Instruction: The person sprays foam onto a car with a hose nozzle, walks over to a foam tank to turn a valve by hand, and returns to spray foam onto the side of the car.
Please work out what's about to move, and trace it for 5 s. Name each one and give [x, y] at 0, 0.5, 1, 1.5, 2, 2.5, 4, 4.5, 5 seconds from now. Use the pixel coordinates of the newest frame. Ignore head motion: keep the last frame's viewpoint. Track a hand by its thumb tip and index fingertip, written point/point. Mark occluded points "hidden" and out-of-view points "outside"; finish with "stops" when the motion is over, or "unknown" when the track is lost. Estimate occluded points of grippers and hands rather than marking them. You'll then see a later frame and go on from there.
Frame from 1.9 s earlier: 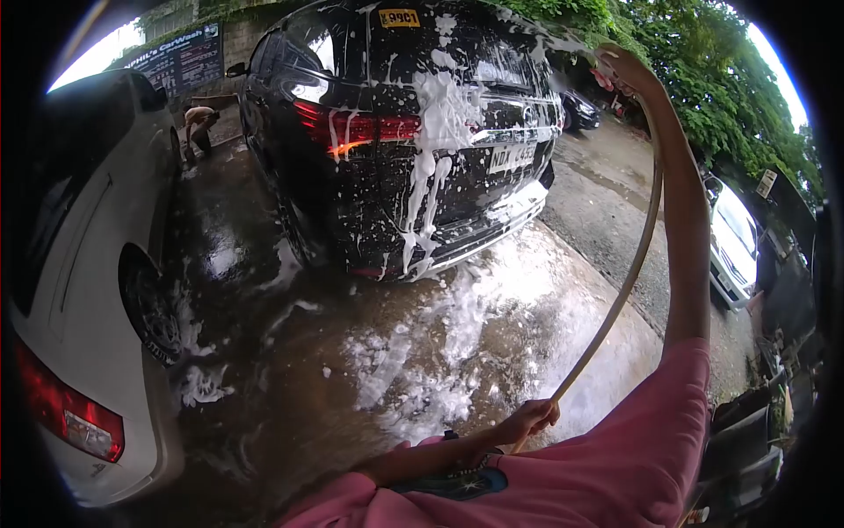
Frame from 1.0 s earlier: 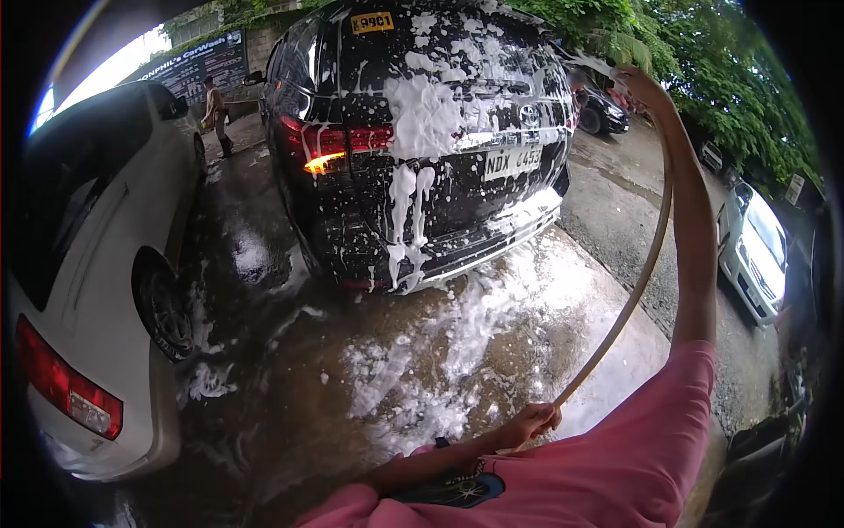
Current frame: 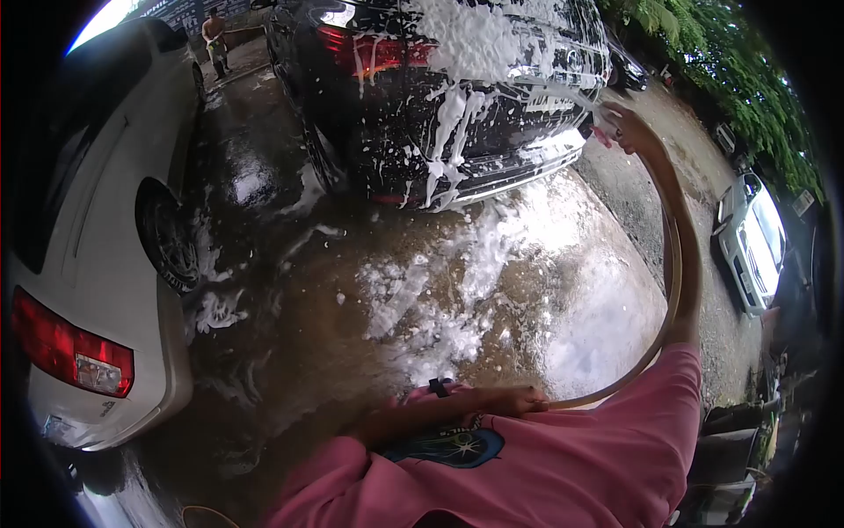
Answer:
tan foam hose with red-valve nozzle: [674, 301] [667, 295] [650, 269] [594, 290] [366, 326] [253, 242] [149, 97] [135, 71] [141, 64]
left hand: [549, 401]/[542, 410] [550, 378]/[540, 390] [555, 358]/[546, 370] [443, 395]/[448, 404] [225, 371]/[247, 382] [157, 264]/[161, 275] [152, 142]/[157, 149] [147, 113]/[147, 123] [145, 114]/[146, 122]
right hand: [602, 115]/[595, 108] [629, 176]/[623, 183] [611, 184]/[605, 191] [538, 166]/[530, 176] [382, 191]/[376, 205] [325, 171]/[319, 183] [237, 28]/[247, 30] outside outside

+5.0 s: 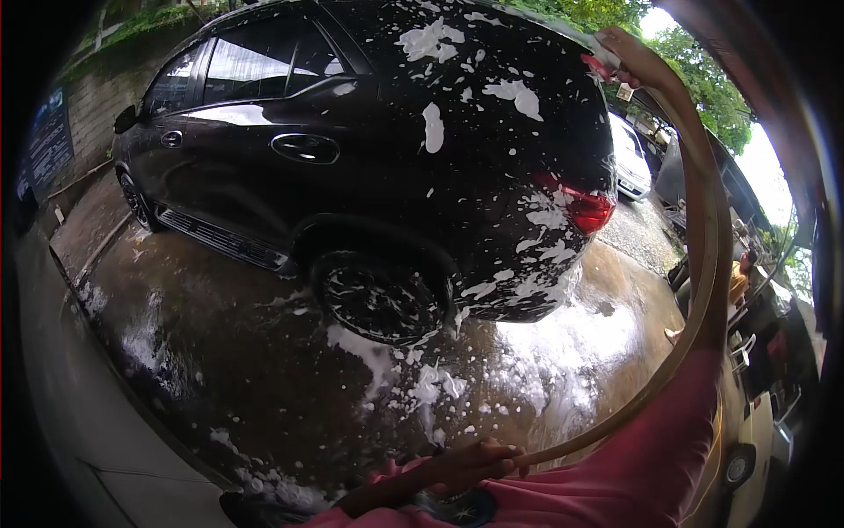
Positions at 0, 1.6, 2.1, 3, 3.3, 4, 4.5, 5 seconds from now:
tan foam hose with red-valve nozzle: [694, 323] [675, 409] [613, 416] [377, 182] [270, 126] [165, 110] [154, 111] [149, 111]
left hand: [514, 464]/[520, 470] [497, 481]/[501, 484] [413, 491]/[426, 497] [249, 331]/[271, 333] [195, 273]/[211, 285] [127, 228]/[137, 246] [119, 226]/[128, 242] [114, 231]/[126, 250]
right hand: [602, 32]/[596, 33] [610, 235]/[604, 244] [535, 222]/[530, 234] [377, 88]/[381, 94] [322, 37]/[324, 43] [227, 27]/[233, 28] [203, 28]/[210, 27] [198, 25]/[203, 22]

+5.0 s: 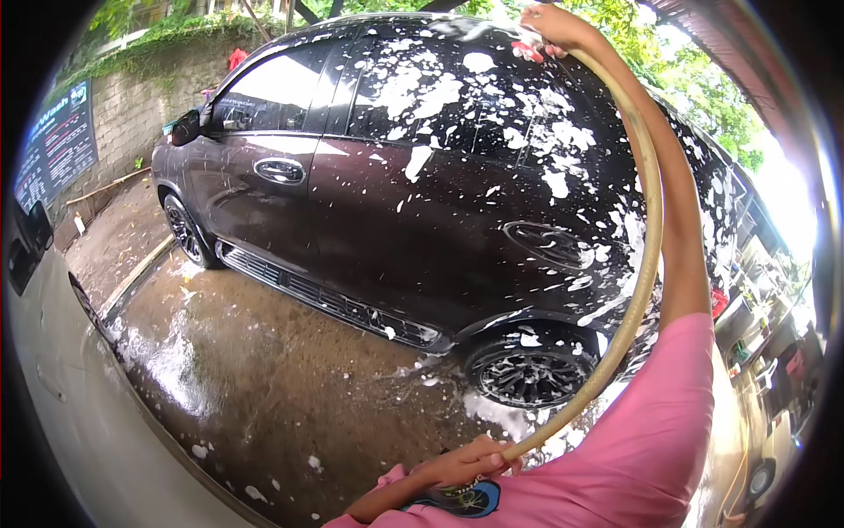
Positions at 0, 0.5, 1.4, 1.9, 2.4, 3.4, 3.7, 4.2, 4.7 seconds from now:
tan foam hose with red-valve nozzle: [651, 251] [664, 208] [740, 284] [752, 296] [762, 325] [647, 415] [597, 434] [538, 422] [451, 383]
left hand: [502, 456]/[514, 468] [533, 430]/[549, 451] [588, 436]/[589, 460] [609, 430]/[608, 455] [620, 439]/[615, 461] [516, 450]/[517, 465] [464, 446]/[476, 457] [393, 412]/[416, 428] [326, 345]/[338, 372]
right hand: [531, 36]/[531, 35] outside [701, 52]/[702, 54] [727, 83]/[727, 84] [721, 101]/[721, 103] [627, 307]/[620, 314] [581, 337]/[572, 342] [525, 321]/[515, 327] [468, 307]/[460, 311]

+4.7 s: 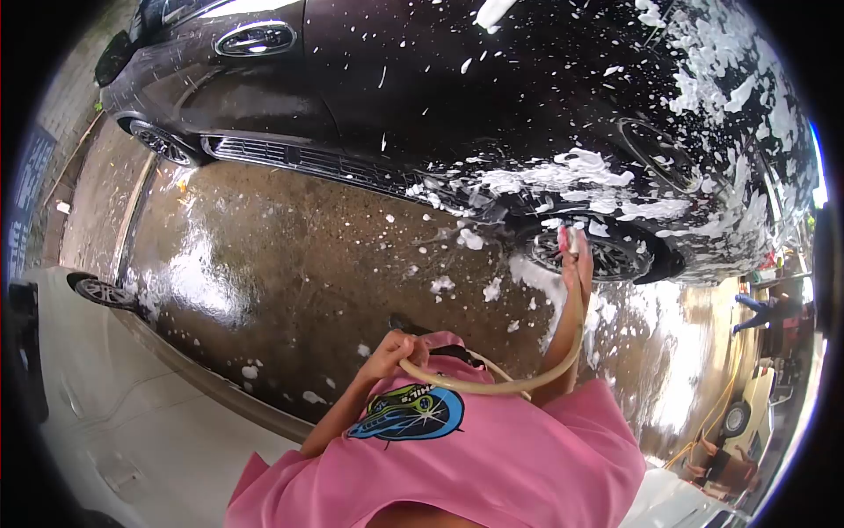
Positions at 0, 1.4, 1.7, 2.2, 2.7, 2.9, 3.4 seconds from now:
tan foam hose with red-valve nozzle: [563, 366] [148, 265] [114, 253] [122, 283] [173, 330] [192, 349] [221, 348]
left hand: [407, 339]/[424, 357] [134, 186]/[139, 205] [122, 186]/[128, 204] [117, 204]/[129, 229] [126, 235]/[150, 244] [134, 243]/[156, 249] [141, 252]/[156, 259]
right hand: [570, 229]/[557, 231] [246, 158]/[257, 157] [193, 147]/[205, 142] [209, 194]/[237, 200] [347, 206]/[350, 214] [376, 202]/[369, 216] [481, 220]/[469, 224]

